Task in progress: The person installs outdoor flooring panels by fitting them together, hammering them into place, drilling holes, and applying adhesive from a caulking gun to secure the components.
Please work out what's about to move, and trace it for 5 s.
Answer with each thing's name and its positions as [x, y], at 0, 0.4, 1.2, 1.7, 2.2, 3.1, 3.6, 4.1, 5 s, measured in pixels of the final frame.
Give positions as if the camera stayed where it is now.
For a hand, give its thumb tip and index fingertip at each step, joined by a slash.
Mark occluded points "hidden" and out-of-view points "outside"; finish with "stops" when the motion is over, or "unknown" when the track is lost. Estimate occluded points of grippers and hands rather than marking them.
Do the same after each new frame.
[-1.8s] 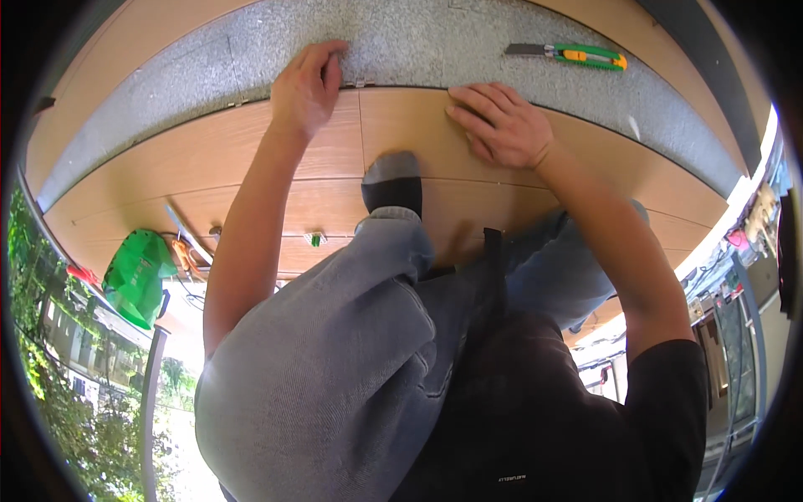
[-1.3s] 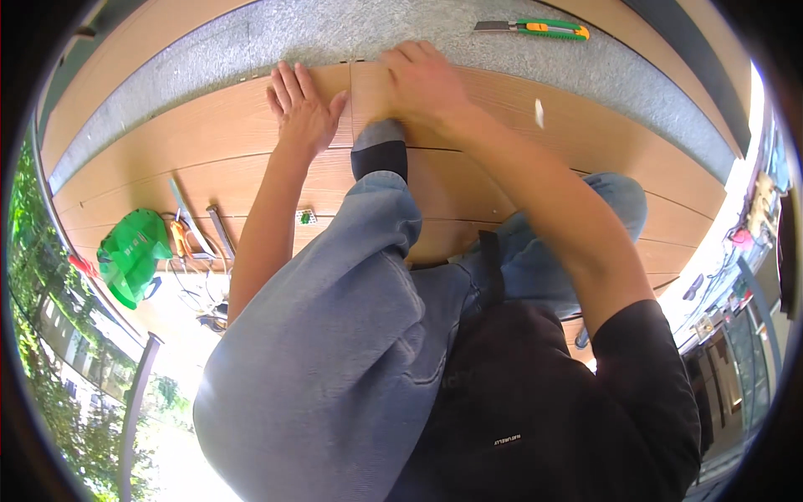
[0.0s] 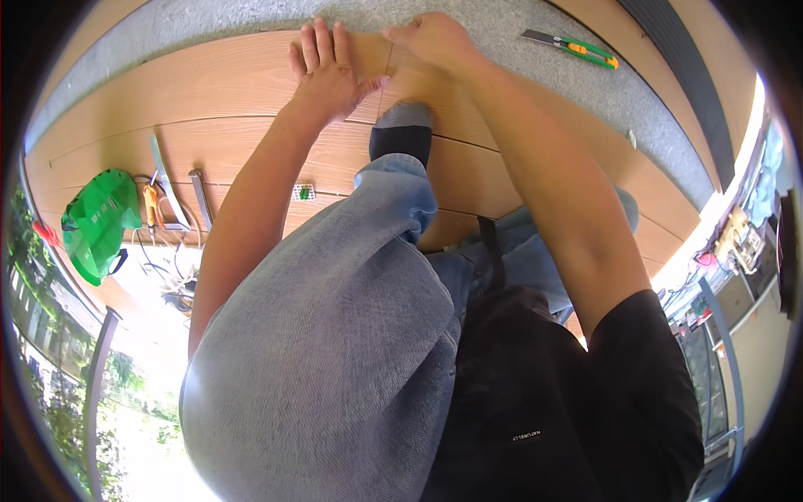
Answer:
claw hammer: hidden hidden hidden hidden hidden [522, 253] hidden hidden [462, 109]
left hand: [386, 78]/[335, 23] [349, 127]/[334, 85] [293, 134]/[275, 109] [381, 195]/[379, 162] [351, 169]/[354, 152] [258, 216]/[258, 196] unknown
right hand: [387, 38]/[412, 40] [473, 68]/[480, 63] [467, 134]/[467, 128] [483, 116]/[482, 111] [476, 111]/[476, 110] [510, 246]/[514, 242] [524, 204]/[524, 202] [523, 172]/[519, 176] [478, 127]/[485, 106]

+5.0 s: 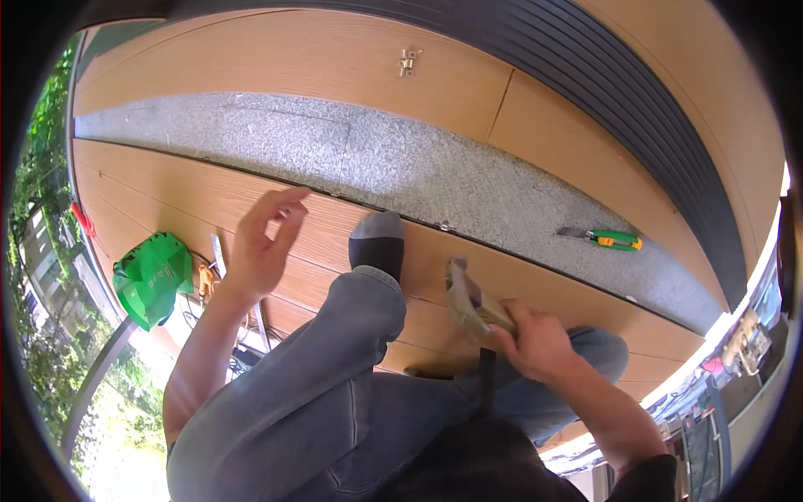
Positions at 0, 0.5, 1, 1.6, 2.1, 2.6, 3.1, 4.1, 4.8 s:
claw hammer: [487, 309] [469, 294] [464, 297] [464, 297] [466, 291] [459, 305] [453, 320] [563, 246] [563, 246]
left hand: [297, 212]/[305, 193] [383, 213]/[398, 206] [384, 220]/[397, 213] [384, 219]/[396, 214] [383, 219]/[394, 212] [384, 219]/[394, 213] [383, 220]/[393, 214] [373, 229]/[384, 226] [329, 255]/[341, 252]
right hand: [495, 330]/[507, 306] [470, 318]/[485, 301] [465, 321]/[486, 309] [463, 320]/[482, 306] [463, 335]/[482, 312] [460, 330]/[481, 311] [455, 337]/[477, 317] [452, 265]/[470, 234] [471, 243]/[484, 223]

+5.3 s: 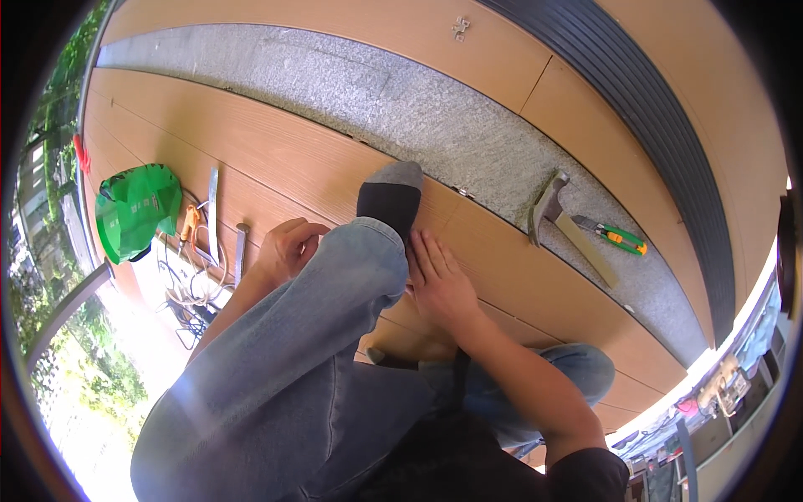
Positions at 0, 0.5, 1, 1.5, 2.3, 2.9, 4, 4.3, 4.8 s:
left hand: [313, 240]/[325, 235] [300, 245]/[310, 238] [301, 230]/[312, 226] [317, 229]/[328, 224] [438, 191]/[451, 178] [444, 193]/[455, 194] [436, 196]/[453, 189] [433, 199]/[452, 190] [417, 190]/[437, 174]
right hand: [411, 279]/[408, 244] [461, 214]/[467, 198] [463, 210]/[477, 204] [455, 206]/[470, 202] [478, 213]/[477, 192] [534, 271]/[540, 260] [554, 271]/[576, 272] stops

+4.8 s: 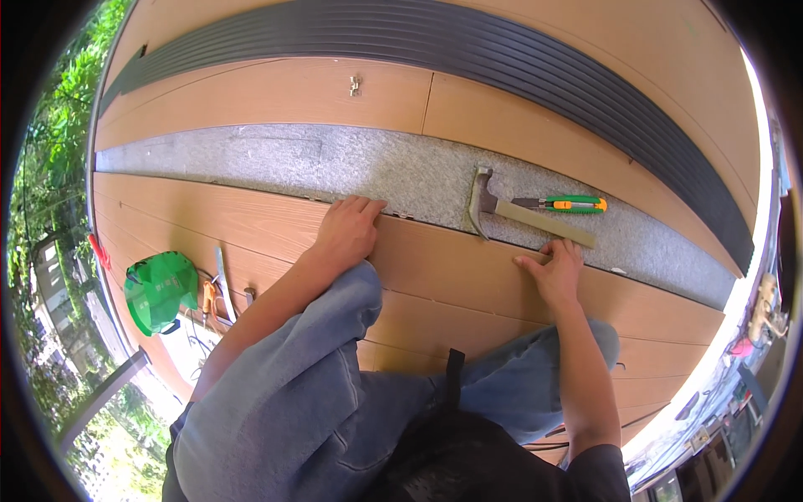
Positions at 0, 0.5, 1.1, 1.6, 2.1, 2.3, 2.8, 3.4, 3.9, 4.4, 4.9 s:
left hand: [370, 225]/[383, 207] [398, 250]/[416, 230] [396, 284]/[413, 272] [374, 252]/[386, 231] [365, 257]/[380, 231] [366, 249]/[382, 223] [385, 248]/[403, 219] [382, 237]/[398, 213] [402, 247]/[415, 217] [405, 248]/[417, 219] [409, 247]/[419, 219]
right hand: [521, 261]/[545, 256] [522, 262]/[547, 256] [527, 256]/[545, 253] [539, 240]/[548, 240] [517, 243]/[523, 241] [519, 238]/[525, 237] [505, 244]/[518, 237] [502, 233]/[510, 233] [575, 253]/[580, 258] [592, 254]/[593, 263] [593, 245]/[594, 257]

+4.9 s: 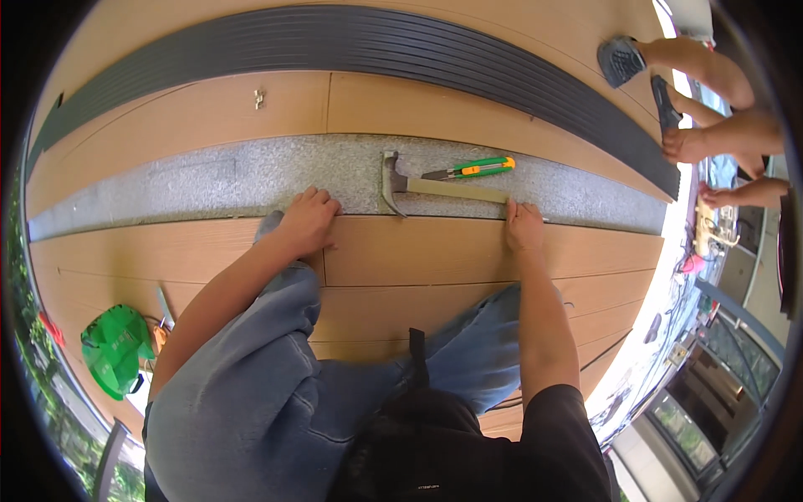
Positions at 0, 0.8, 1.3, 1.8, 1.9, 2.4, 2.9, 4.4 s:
small white scrap: hidden [542, 217] [530, 210] [575, 278] [567, 257] hidden hidden [610, 291]
left hand: [333, 243]/[336, 214] [325, 246]/[328, 216] [319, 241]/[324, 215] [313, 239]/[314, 220] [324, 223]/[325, 212] [314, 226]/[318, 213] [320, 226]/[323, 215] [311, 222]/[312, 211]
right hand: [509, 203]/[513, 214] [537, 214]/[545, 210] [527, 211]/[529, 207] [574, 281]/[581, 276] [562, 261]/[566, 253] [477, 238]/[489, 218] [463, 236]/[483, 221] [441, 243]/[465, 220]

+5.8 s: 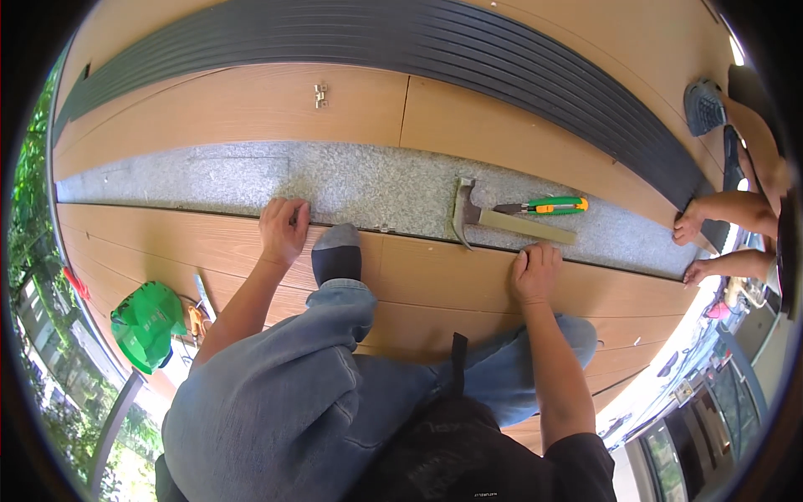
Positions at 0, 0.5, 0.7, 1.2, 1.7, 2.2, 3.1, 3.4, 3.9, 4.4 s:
claw hammer: [504, 222] [504, 222] [504, 222] [504, 222] [504, 222] [504, 222] [520, 204] [511, 195] stops
brown wood-grain flooring panel: [508, 281] [508, 282] [504, 280] [495, 290] [502, 280] [517, 277] [523, 284] [529, 276] [527, 270] [519, 292]
green and orange utility knife: [547, 206] [547, 206] [547, 206] [547, 206] [547, 206] [547, 206] [549, 190] stops
left hand: [307, 205]/[305, 206] [414, 249]/[419, 235] [429, 268]/[436, 242] [433, 277]/[433, 243] [437, 275]/[441, 237] [443, 274]/[444, 234] [483, 210]/[495, 196] [434, 252]/[444, 227] [437, 250]/[440, 215] [428, 272]/[438, 261]
right hand: [522, 253]/[526, 250] [522, 252]/[525, 251] [522, 248]/[526, 248] [519, 244]/[526, 249] [525, 242]/[530, 250] [529, 238]/[533, 245] [495, 251]/[501, 255] [492, 232]/[497, 231] [502, 233]/[502, 228] [507, 270]/[515, 269]

